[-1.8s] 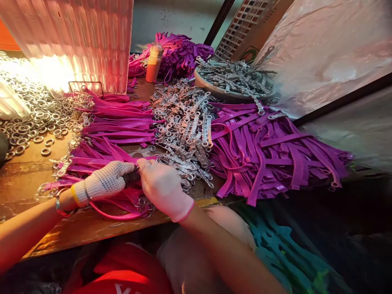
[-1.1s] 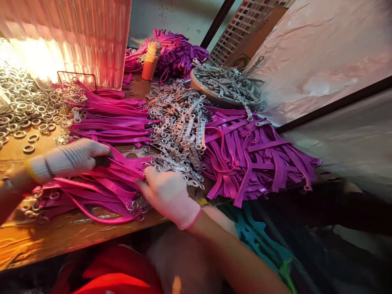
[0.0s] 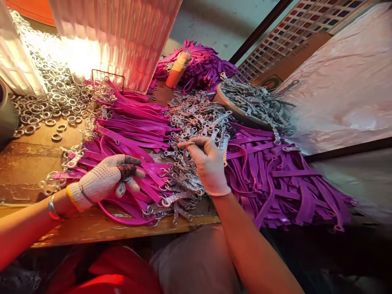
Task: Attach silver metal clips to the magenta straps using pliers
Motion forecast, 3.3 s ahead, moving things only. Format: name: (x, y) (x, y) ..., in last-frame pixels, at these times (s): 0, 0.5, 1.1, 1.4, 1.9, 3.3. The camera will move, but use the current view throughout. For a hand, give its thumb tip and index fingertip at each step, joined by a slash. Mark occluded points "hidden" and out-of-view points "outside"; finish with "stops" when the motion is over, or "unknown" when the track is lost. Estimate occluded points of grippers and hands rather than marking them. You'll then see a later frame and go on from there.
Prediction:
handful of silver metal rings: (125, 176) (133, 195) (140, 201) hidden hidden hidden
left hand: (139, 167)/(141, 164) (158, 182)/(159, 185) (155, 179)/(155, 188) (149, 193)/(146, 192) (162, 165)/(160, 167) (147, 187)/(152, 189)
right hand: (189, 145)/(186, 144) (155, 181)/(144, 169) (159, 187)/(150, 179) (161, 186)/(154, 186) (171, 173)/(167, 182) (165, 180)/(159, 174)

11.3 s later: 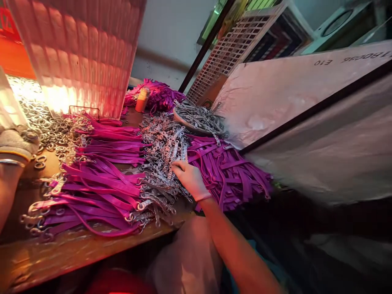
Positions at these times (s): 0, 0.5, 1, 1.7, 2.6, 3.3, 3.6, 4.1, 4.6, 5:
handful of silver metal rings: hidden hidden (101, 161) (127, 174) hidden hidden (112, 182) (115, 184) (117, 186) (110, 178)
right hand: (171, 167)/(168, 166) (156, 168)/(154, 170) unknown

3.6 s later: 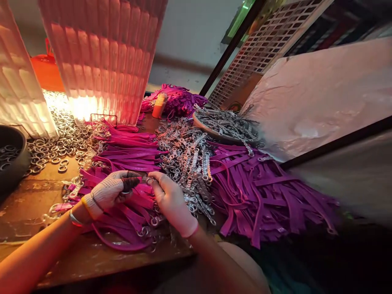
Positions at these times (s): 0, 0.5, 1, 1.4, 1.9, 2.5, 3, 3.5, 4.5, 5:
handful of silver metal rings: (126, 191) (128, 193) (131, 195) (124, 186) (128, 189) (127, 194) (128, 195) (132, 196) (100, 187) (135, 197)
silver metal clip: hidden hidden hidden hidden (160, 176) (142, 180) (147, 179) (149, 180) hidden hidden
left hand: (144, 180)/(141, 182) (146, 189)/(142, 192) (145, 187)/(138, 194) (135, 174)/(134, 175) (135, 177)/(137, 177) (139, 181)/(141, 185) (141, 180)/(141, 186) (142, 179)/(142, 186) (105, 174)/(112, 175) (144, 181)/(141, 183)
right hand: (151, 182)/(145, 177) (149, 184)/(144, 179) (144, 191)/(146, 187) (157, 183)/(161, 183) (162, 178)/(157, 175) (142, 180)/(144, 176) (148, 182)/(148, 168) (153, 184)/(151, 172) (141, 193)/(132, 187) (144, 189)/(134, 183)

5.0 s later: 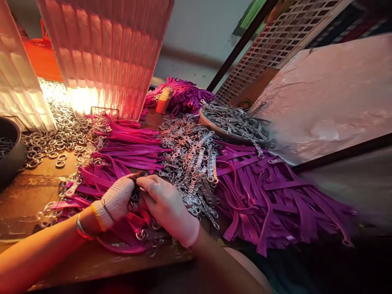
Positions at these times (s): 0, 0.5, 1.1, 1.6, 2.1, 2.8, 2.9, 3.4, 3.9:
handful of silver metal rings: (134, 198) (140, 195) (135, 197) (140, 197) (125, 172) (132, 179) (133, 180) (137, 184) (138, 188)
left hand: (144, 181)/(141, 182) (148, 179)/(148, 185) (150, 178)/(153, 182) (152, 186)/(151, 190) (137, 165)/(132, 170) (151, 168)/(154, 166) (150, 169)/(154, 167) (145, 177)/(146, 181) (138, 190)/(141, 192)
right hand: (144, 190)/(134, 183) (151, 185)/(145, 173) (163, 173)/(166, 169) (158, 182)/(157, 168) (148, 192)/(146, 190) (185, 164)/(176, 168) (179, 167)/(171, 165) (154, 182)/(147, 179) (149, 188)/(147, 178)

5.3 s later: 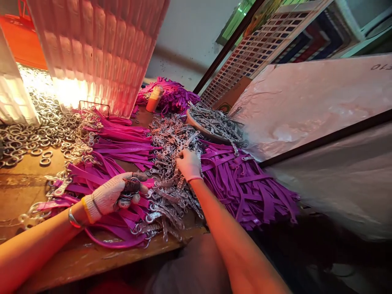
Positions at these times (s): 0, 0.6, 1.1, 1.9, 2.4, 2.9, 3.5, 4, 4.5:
handful of silver metal rings: (127, 195) (127, 200) (136, 194) (133, 150) hidden hidden (129, 186) (133, 184) (128, 190)
left hand: (144, 185)/(146, 179) (145, 188)/(139, 198) (145, 188)/(142, 193) (143, 144)/(147, 146) unknown
right hand: (180, 157)/(178, 157) (144, 191)/(131, 179) (148, 186)/(144, 174) (161, 168)/(164, 180) (161, 170)/(157, 163) (173, 166)/(168, 158) (145, 181)/(139, 178) (147, 182)/(141, 178) (141, 188)/(140, 173)

